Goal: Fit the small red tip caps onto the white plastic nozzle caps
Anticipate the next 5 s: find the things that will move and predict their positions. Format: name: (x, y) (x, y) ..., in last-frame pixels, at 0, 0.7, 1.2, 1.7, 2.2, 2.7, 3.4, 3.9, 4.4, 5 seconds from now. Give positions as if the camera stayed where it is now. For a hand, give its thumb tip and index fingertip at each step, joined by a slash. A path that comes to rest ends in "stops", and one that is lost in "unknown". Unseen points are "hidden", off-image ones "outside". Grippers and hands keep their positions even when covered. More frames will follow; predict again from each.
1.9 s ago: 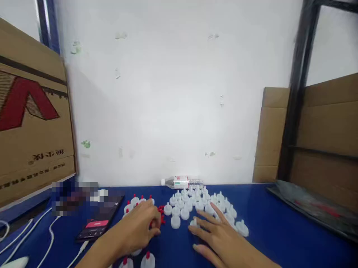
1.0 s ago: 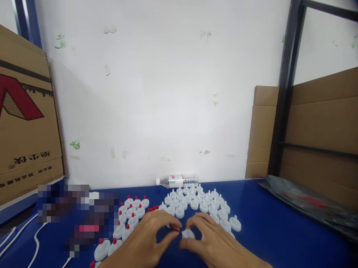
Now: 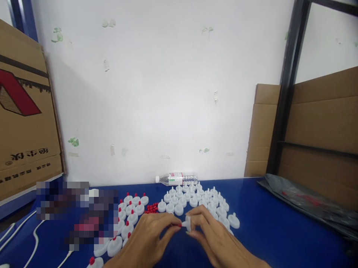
white plastic nozzle cap: (187, 223) (187, 230) (141, 225) (107, 222) (107, 223) (108, 225) (108, 225) (108, 225) (108, 225) hidden
white plastic nozzle cap: hidden hidden hidden hidden (221, 254) (210, 253) (203, 261) (194, 248) (191, 242) (192, 238)
left hand: (176, 225)/(183, 227) (175, 229)/(179, 246) (159, 204)/(165, 202) (107, 209)/(106, 214) (141, 196)/(138, 206) (148, 222)/(148, 228) (142, 225)/(143, 228) (143, 221)/(147, 225) (174, 239)/(175, 239) (181, 241)/(180, 239)
right hand: (197, 230)/(192, 234) (196, 240)/(189, 237) (195, 228)/(186, 212) (196, 226)/(187, 219) (199, 212)/(206, 225) (195, 220)/(205, 240) (188, 259)/(189, 245) (189, 261)/(185, 242) (186, 262)/(181, 232) (189, 259)/(185, 231)

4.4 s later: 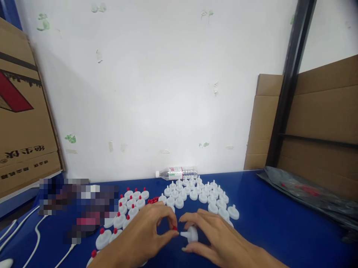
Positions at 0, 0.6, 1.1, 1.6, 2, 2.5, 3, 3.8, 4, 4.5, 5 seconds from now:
white plastic nozzle cap: (191, 234) (193, 231) (187, 223) (182, 216) (149, 212) (141, 225) stops
white plastic nozzle cap: (171, 208) (171, 208) (171, 208) (171, 208) (171, 208) (171, 208) (171, 208) (170, 218) (170, 223) (177, 228) (179, 220)
small red tip cap: hidden hidden hidden hidden hidden hidden hidden hidden hidden (167, 221) (172, 216)
left hand: (174, 232)/(175, 231) (182, 233)/(180, 232) (183, 232)/(185, 243) (171, 214)/(177, 219) (146, 202)/(148, 208) (142, 212)/(142, 217) (145, 213)/(150, 219) (154, 213)/(157, 219) (160, 214)/(167, 218) (162, 219)/(169, 225) (164, 216)/(169, 220)
right hand: (187, 253)/(181, 225) (189, 251)/(185, 224) (190, 246)/(183, 235) (187, 233)/(182, 206) (185, 241)/(177, 216) (185, 243)/(176, 222) (182, 239)/(171, 226) (175, 239)/(162, 225) (175, 240)/(163, 227) (178, 237)/(172, 235) (188, 233)/(185, 234)

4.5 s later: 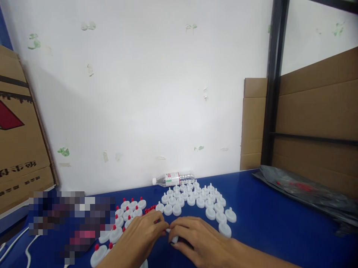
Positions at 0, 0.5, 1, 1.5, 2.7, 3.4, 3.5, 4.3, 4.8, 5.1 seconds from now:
white plastic nozzle cap: (174, 237) (175, 228) (170, 218) (145, 200) hidden hidden hidden (146, 199) stops
white plastic nozzle cap: (159, 208) (159, 208) (159, 208) (159, 208) (159, 208) (159, 202) (160, 197) (166, 209) (172, 216) (171, 214)
small red tip cap: (165, 230) (170, 224) hidden hidden hidden hidden hidden (145, 194) stops
small red tip cap: hidden hidden (181, 241) hidden hidden hidden hidden (177, 218) stops
left hand: (160, 228)/(167, 234) (162, 225)/(167, 229) (162, 217)/(168, 226) (138, 199)/(145, 199) (150, 209)/(157, 211) (157, 198)/(158, 202) (157, 191)/(155, 196) (168, 211)/(175, 207) (174, 217)/(181, 212) (175, 215)/(181, 208)
right hand: (175, 246)/(169, 245) (186, 241)/(182, 242) (186, 234)/(174, 237) (177, 237)/(193, 244) (183, 243)/(190, 244) (177, 244)/(180, 240) (177, 243)/(179, 239) (182, 220)/(175, 219) stops

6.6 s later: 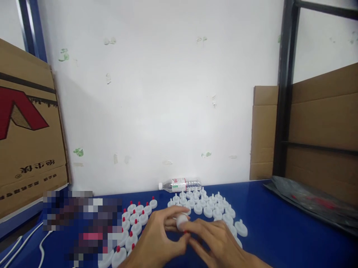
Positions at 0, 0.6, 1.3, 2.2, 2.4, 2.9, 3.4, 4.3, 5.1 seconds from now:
white plastic nozzle cap: (182, 221) (144, 189) hidden (145, 199) stops
white plastic nozzle cap: (184, 217) (184, 217) (187, 222) (189, 224) (188, 223) (187, 217) (130, 194) (133, 201) (133, 201)
white plastic nozzle cap: (175, 216) (175, 216) (175, 216) (175, 216) (175, 216) (175, 216) (175, 216) (172, 217) (177, 227)
small red tip cap: (185, 232) hidden hidden (145, 194) stops
small red tip cap: hidden hidden hidden (182, 219) (181, 221) hidden hidden (133, 196) (133, 196)
left hand: (188, 237)/(190, 213) (151, 181)/(148, 187) (164, 210)/(164, 208) (184, 222)/(189, 223) (183, 222)/(186, 220) (183, 210)/(184, 222) (125, 193)/(132, 193) (155, 232)/(160, 239) (165, 222)/(166, 225)
right hand: (194, 236)/(184, 228) (184, 245)/(176, 220) (186, 238)/(180, 226) (189, 233)/(188, 227) (194, 229)/(185, 224) (191, 228)/(183, 215) (191, 221)/(189, 226) (179, 247)/(170, 224) (181, 255)/(171, 228)

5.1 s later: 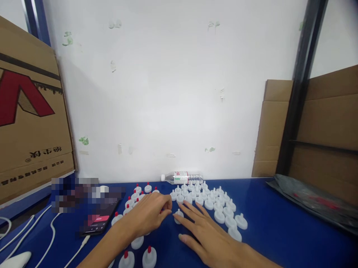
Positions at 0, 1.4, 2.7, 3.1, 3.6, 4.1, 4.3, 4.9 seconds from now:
white plastic nozzle cap: (178, 217) (187, 214) (155, 186) hidden hidden hidden hidden hidden
white plastic nozzle cap: (173, 196) (173, 196) (173, 196) (173, 196) (187, 205) (193, 213) (192, 216) (190, 215)
left hand: (168, 211)/(168, 214) (182, 215)/(182, 222) (162, 180)/(161, 174) (174, 189)/(172, 186) (189, 198)/(188, 206) (164, 198)/(163, 200) (162, 201)/(163, 202) (171, 193)/(170, 200)
right hand: (182, 241)/(173, 217) (191, 222)/(187, 210) (200, 225)/(190, 230) (202, 226)/(191, 232) (192, 220)/(191, 202) (195, 216)/(191, 213) (195, 219)/(188, 217) (192, 219)/(187, 211)

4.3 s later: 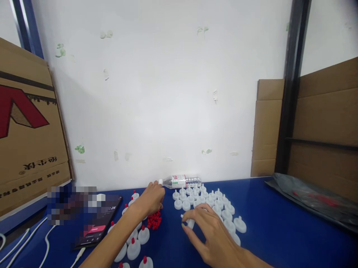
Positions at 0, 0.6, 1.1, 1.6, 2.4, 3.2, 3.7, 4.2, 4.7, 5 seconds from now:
white plastic nozzle cap: (190, 222) (187, 221) (189, 219) (190, 217) (159, 190) (145, 196) (145, 196) (146, 194) hidden hidden
small red tip cap: hidden (165, 204) (179, 213) (183, 217) hidden hidden hidden hidden hidden hidden
left hand: (160, 207)/(160, 208) (167, 199)/(166, 206) (182, 211)/(182, 214) (185, 213)/(184, 230) (154, 190)/(157, 192) (136, 197)/(144, 198) (129, 200)/(145, 197) (135, 196)/(148, 193) (156, 215)/(157, 220) (155, 228)/(155, 232)
right hand: (190, 226)/(183, 224) (188, 226)/(182, 217) (188, 225)/(183, 214) (191, 224)/(187, 218) (193, 221)/(183, 214) (190, 229)/(181, 233) (190, 229)/(181, 234) (190, 227)/(181, 224) (187, 232)/(179, 215) (188, 226)/(180, 210)

